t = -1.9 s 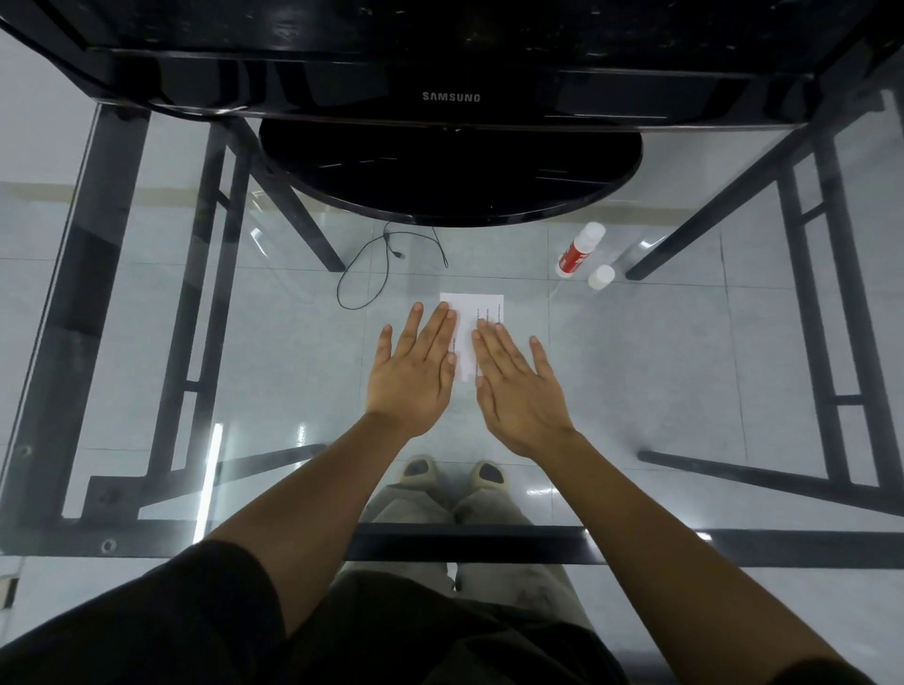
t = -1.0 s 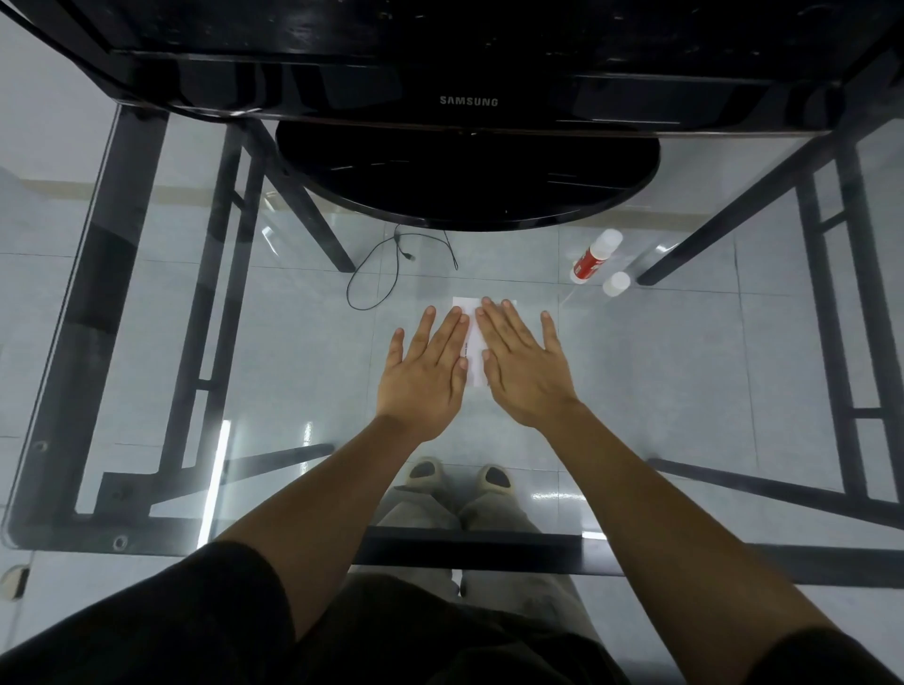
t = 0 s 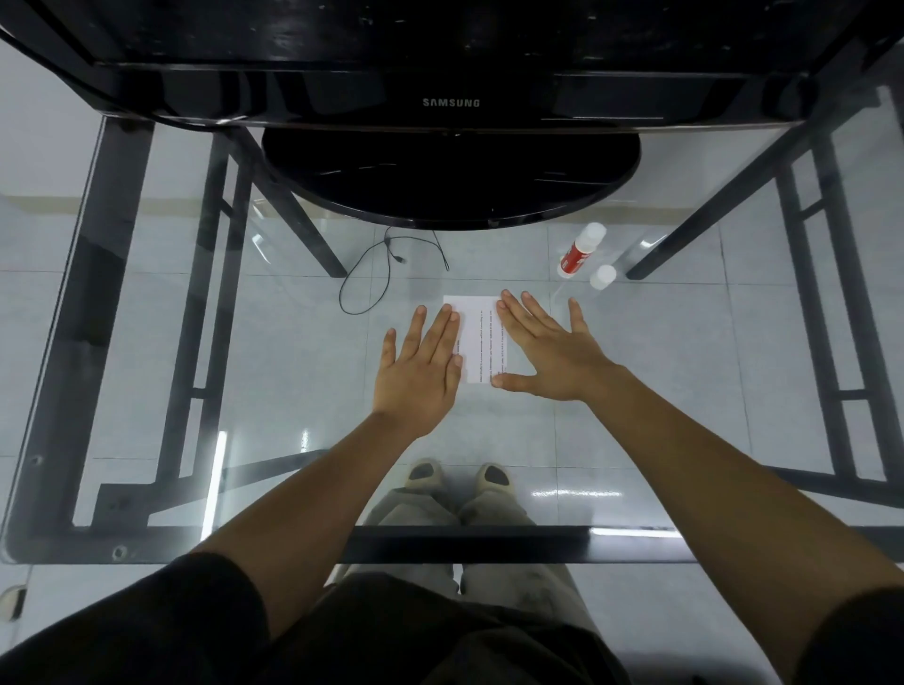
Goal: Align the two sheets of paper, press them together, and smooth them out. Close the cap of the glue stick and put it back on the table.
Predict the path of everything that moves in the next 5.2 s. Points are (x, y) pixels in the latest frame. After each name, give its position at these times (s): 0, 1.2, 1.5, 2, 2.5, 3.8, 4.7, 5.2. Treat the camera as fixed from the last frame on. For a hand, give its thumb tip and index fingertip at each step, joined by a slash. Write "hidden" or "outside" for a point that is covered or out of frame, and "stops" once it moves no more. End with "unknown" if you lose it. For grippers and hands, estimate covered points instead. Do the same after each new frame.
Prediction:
red and white glue stick: (581, 250) (581, 250) (581, 250) (581, 250) (576, 228) (557, 78) (539, 103) (559, 94)
left hand: (459, 356)/(447, 309) (462, 340)/(455, 294) (460, 336)/(448, 295) (579, 277)/(560, 236) (582, 236)/(568, 227) (510, 143)/(491, 148) (474, 109)/(511, 173) (486, 126)/(509, 186)
right hand: (491, 376)/(503, 296) (491, 370)/(507, 289) (486, 360)/(502, 297) (597, 363)/(642, 327) (613, 322)/(646, 291) (607, 21)/(555, 64) (604, 24)/(559, 66) (610, 22)/(563, 58)

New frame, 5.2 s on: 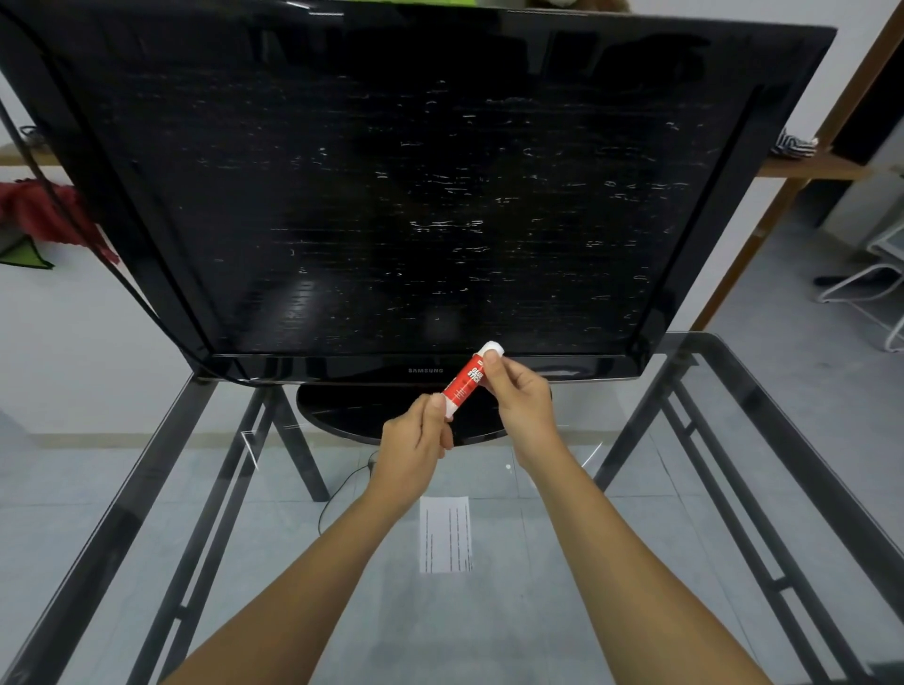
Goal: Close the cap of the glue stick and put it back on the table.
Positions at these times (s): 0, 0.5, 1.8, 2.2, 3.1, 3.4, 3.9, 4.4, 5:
red and white glue stick: (468, 380) (461, 379) (460, 400) (450, 404) (461, 416) (469, 426) (470, 434) (462, 457) (501, 477)
white glue stick cap: hidden hidden hidden hidden (509, 414) (504, 398) (497, 415) (489, 434) (507, 465)
left hand: (437, 393)/(451, 417) (445, 400)/(443, 406) (457, 428)/(438, 408) (447, 431)/(430, 415) (461, 443)/(442, 425) (465, 453)/(448, 433) (461, 460)/(447, 436) (461, 484)/(446, 462) (414, 503)/(399, 475)
right hand: (484, 356)/(468, 367) (478, 358)/(464, 366) (492, 390)/(484, 383) (532, 479)/(534, 448) (512, 417)/(513, 397) (507, 405)/(504, 385) (500, 421)/(494, 401) (473, 446)/(472, 441) (498, 477)/(498, 473)

